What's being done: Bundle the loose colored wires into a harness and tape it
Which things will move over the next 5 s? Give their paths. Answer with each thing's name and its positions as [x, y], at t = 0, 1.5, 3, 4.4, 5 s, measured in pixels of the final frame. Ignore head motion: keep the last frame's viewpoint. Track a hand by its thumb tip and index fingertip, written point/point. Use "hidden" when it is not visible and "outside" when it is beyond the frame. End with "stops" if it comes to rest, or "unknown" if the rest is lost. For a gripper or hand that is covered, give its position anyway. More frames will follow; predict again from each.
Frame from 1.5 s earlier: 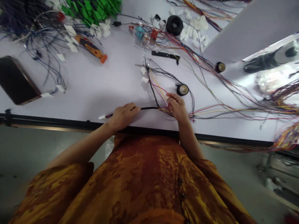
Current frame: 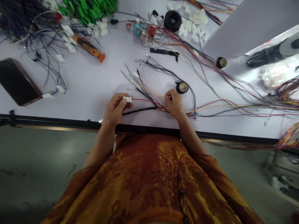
colored wire harness with white connectors: [156, 107] [156, 107] [153, 109] [143, 106] [143, 104]
left hand: [127, 99]/[127, 97] [122, 98]/[128, 104] [136, 108]/[130, 112] [126, 92]/[130, 97] [128, 91]/[129, 95]
right hand: [165, 97]/[165, 99] [165, 80]/[163, 77] [155, 108]/[154, 107] [140, 105]/[137, 106] [141, 101]/[137, 100]

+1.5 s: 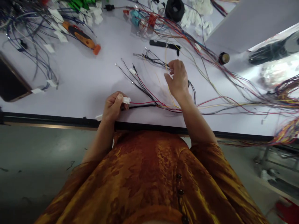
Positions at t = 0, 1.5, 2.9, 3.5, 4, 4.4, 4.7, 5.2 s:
colored wire harness with white connectors: [156, 105] [153, 106] [143, 103] [143, 101] [144, 100] [142, 99] stops
left hand: [121, 94]/[127, 100] [135, 105]/[129, 109] [125, 88]/[129, 93] [127, 87]/[128, 90] [122, 87]/[123, 91] [123, 85]/[127, 90] [128, 89]/[128, 95] [131, 90]/[131, 96]
right hand: [166, 75]/[165, 73] [155, 105]/[154, 104] [140, 102]/[136, 103] [141, 98]/[137, 96] [140, 92]/[141, 97] [140, 95]/[140, 100] [139, 97]/[140, 102] [138, 97]/[140, 103]

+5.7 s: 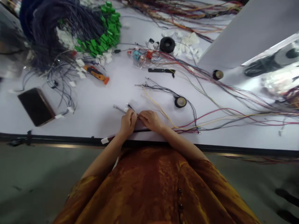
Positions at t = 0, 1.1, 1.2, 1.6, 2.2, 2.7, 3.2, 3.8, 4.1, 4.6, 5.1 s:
colored wire harness with white connectors: [143, 121] [155, 124] [154, 124] [154, 125] [153, 124] [151, 123] [152, 123] [152, 124] [153, 126] [157, 126] [156, 127]
wires with red connector: [149, 55] [150, 57] [187, 50] [198, 49] [192, 48] [187, 47] stops
thin gray wire: hidden hidden hidden hidden hidden [151, 43] [177, 57] [213, 76] [232, 92] [256, 146] [195, 87]
right hand: [138, 117]/[139, 120] [188, 32]/[185, 38] outside/[206, 10] [200, 59]/[199, 64] [178, 34]/[178, 35] [150, 44]/[151, 47] unknown

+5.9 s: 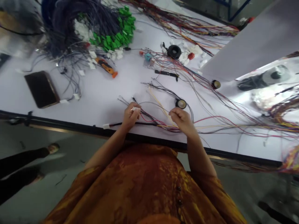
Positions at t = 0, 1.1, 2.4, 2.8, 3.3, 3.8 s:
colored wire harness with white connectors: [154, 123] [146, 117] [146, 118] [146, 118] [146, 121] [150, 122]
thin gray wire: [168, 113] [140, 104] [144, 112] stops
left hand: [139, 106]/[140, 109] [132, 105]/[136, 108] [138, 107]/[136, 113] [138, 107]/[136, 114] [138, 108]/[135, 115] [138, 111]/[138, 115]
right hand: [173, 114]/[172, 117] [140, 103]/[140, 105] [144, 112]/[145, 115] [144, 113]/[145, 115] stops

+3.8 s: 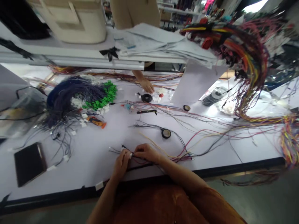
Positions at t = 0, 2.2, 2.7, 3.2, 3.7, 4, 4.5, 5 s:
colored wire harness with white connectors: [143, 161] [148, 150] [151, 159] [143, 152] [146, 149] [142, 150] [140, 153] [144, 150]
black tape roll: [166, 133] [166, 133] [166, 133] [166, 133] [167, 134] [143, 143] [136, 149] [130, 145]
right hand: [134, 155]/[135, 156] [192, 140]/[193, 136] [169, 151]/[166, 143] [137, 156]/[137, 149] [168, 133]/[169, 131] [145, 139]/[145, 137] [132, 143]/[136, 146] [133, 144]/[136, 141]

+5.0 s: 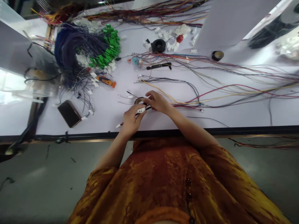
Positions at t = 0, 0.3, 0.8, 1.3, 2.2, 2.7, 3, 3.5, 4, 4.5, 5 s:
colored wire harness with white connectors: [154, 106] [153, 107] [155, 108] [157, 104] [160, 105] [162, 106] [162, 106] [162, 107] [165, 107] stops
black tape roll: [140, 102] [151, 99] [149, 102] [144, 102] [163, 102] [156, 98] [166, 98] [161, 110] [160, 97] [170, 100] [171, 106]
left hand: [146, 112]/[145, 108] [138, 107]/[135, 106] [149, 113]/[147, 107] [140, 96]/[136, 98] [151, 96]/[151, 100] [159, 109]/[157, 111] [153, 103]/[152, 101] [155, 95]/[152, 100] [163, 108]/[161, 110] [161, 106]/[159, 102] [162, 98]/[158, 101]
right hand: [143, 100]/[146, 98] [151, 95]/[149, 93] [147, 100]/[149, 97] [151, 118]/[148, 115] [162, 101]/[162, 97] [158, 96]/[159, 94] [169, 96]/[170, 94] [160, 112]/[160, 103] [164, 99]/[163, 98] [171, 100]/[170, 96] [171, 107]/[171, 98]

